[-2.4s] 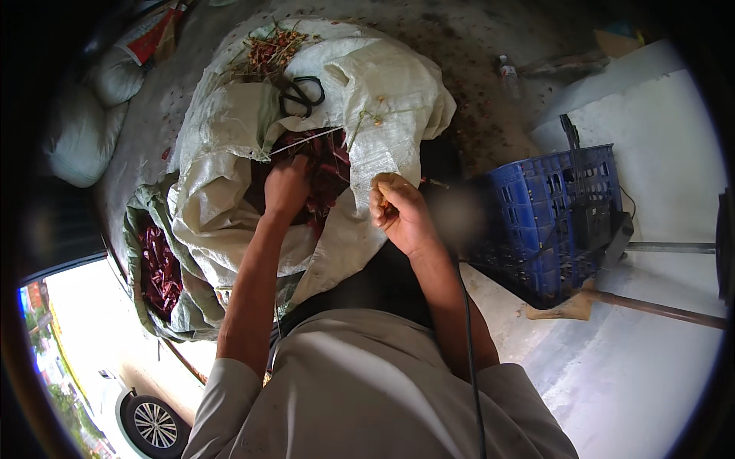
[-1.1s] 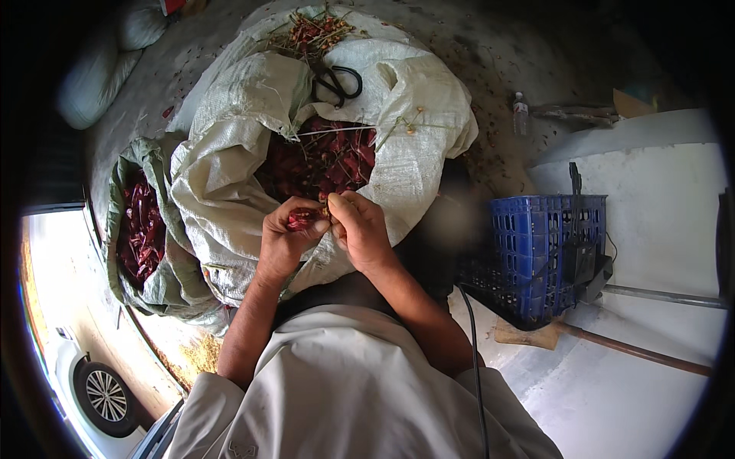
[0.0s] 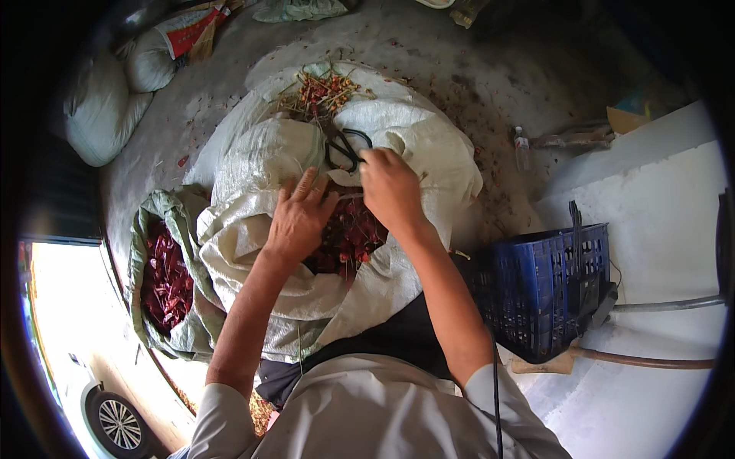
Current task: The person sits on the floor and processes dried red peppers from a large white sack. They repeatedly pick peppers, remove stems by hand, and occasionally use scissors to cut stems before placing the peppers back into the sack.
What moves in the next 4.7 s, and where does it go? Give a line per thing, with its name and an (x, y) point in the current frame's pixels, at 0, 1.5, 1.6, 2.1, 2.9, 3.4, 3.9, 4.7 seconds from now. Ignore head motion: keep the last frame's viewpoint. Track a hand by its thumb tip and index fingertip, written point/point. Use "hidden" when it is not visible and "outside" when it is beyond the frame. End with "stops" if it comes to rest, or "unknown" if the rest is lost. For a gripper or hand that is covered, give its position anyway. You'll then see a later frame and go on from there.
large white woven sack: (335, 218) (316, 212) (314, 212) (317, 220) (324, 219) (325, 218) (311, 203) (316, 211)
left hand: (317, 213)/(327, 195) (215, 174)/(229, 146) (222, 173)/(236, 145) (213, 223)/(222, 204) (245, 169)/(242, 168) (167, 106)/(182, 90) (174, 95)/(174, 92) (229, 194)/(237, 159)
right hand: (371, 171)/(369, 158) (332, 120)/(328, 117) (329, 122)/(326, 119) (288, 228)/(278, 218) (331, 271)/(334, 251) (315, 204)/(317, 183) (321, 129)/(330, 121) (292, 223)/(281, 215)

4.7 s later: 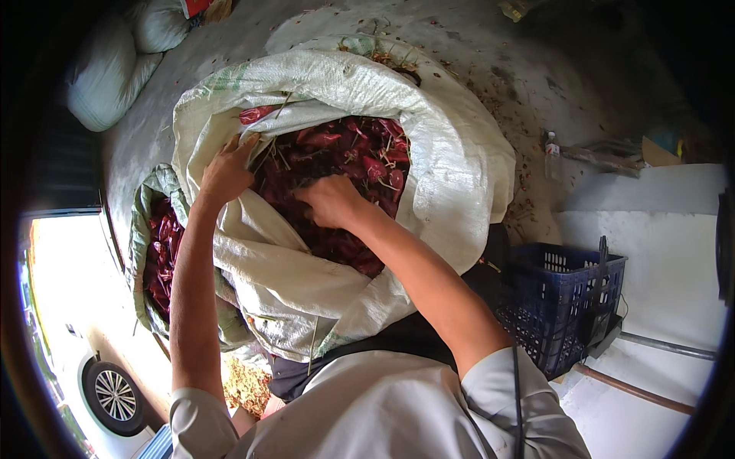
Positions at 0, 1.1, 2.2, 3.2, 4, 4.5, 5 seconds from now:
large white woven sack: (339, 197) (344, 198) (352, 206) (352, 197) stops
pale pepper stem: hidden hidden hidden hidden (404, 281) (399, 296) (423, 274)
left hand: (243, 174)/(254, 134) (300, 188)/(309, 179) (338, 310)/(340, 293) (349, 247)/(347, 226) (375, 314)/(378, 293) (384, 320)/(378, 303) (390, 303)/(390, 304)
right hand: (313, 211)/(302, 201) (389, 183)/(394, 129) (377, 233)/(384, 221) (395, 270)/(395, 264) (375, 307)/(388, 307) (379, 300)/(394, 302) (431, 263)/(426, 290)

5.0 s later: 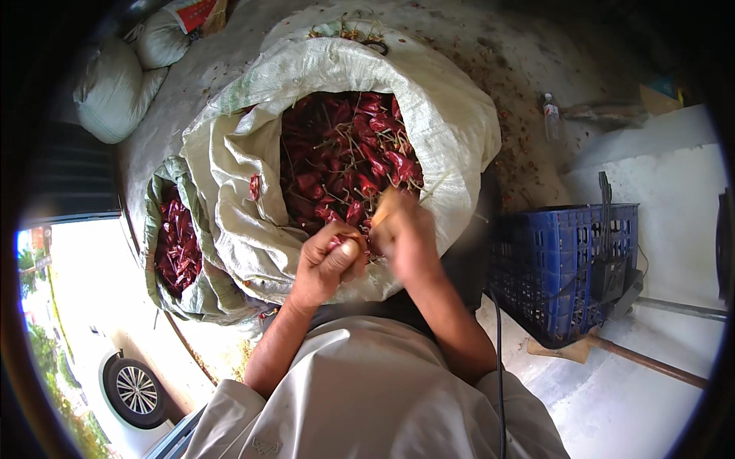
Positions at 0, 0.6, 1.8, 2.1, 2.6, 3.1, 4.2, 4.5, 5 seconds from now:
dried red pepper: hidden hidden (353, 232) (353, 241) (348, 250) hidden hidden hidden hidden
dried red pepper: hidden hidden hidden hidden hidden hidden (349, 205) (326, 244) (338, 259)
pale pepper stem: (384, 209) (537, 148) hidden hidden hidden hidden hidden hidden hidden
pale pepper stem: hidden hidden (355, 202) (352, 218) (346, 226) (511, 126) hidden hidden hidden
left hand: (354, 242)/(359, 247) (318, 145)/(312, 138) (363, 242)/(359, 220) (367, 255)/(358, 236) (360, 256)/(352, 247) (328, 190)/(321, 178) (306, 211)/(295, 199) (335, 226)/(329, 218) (360, 276)/(352, 255)
right hand: (389, 196)/(390, 227) (548, 143)/(537, 145) (350, 231)/(370, 226) (349, 236)/(371, 239) (355, 243)/(371, 246) (509, 139)/(509, 126) (344, 216)/(363, 209) (329, 243)/(334, 236) (345, 259)/(364, 259)

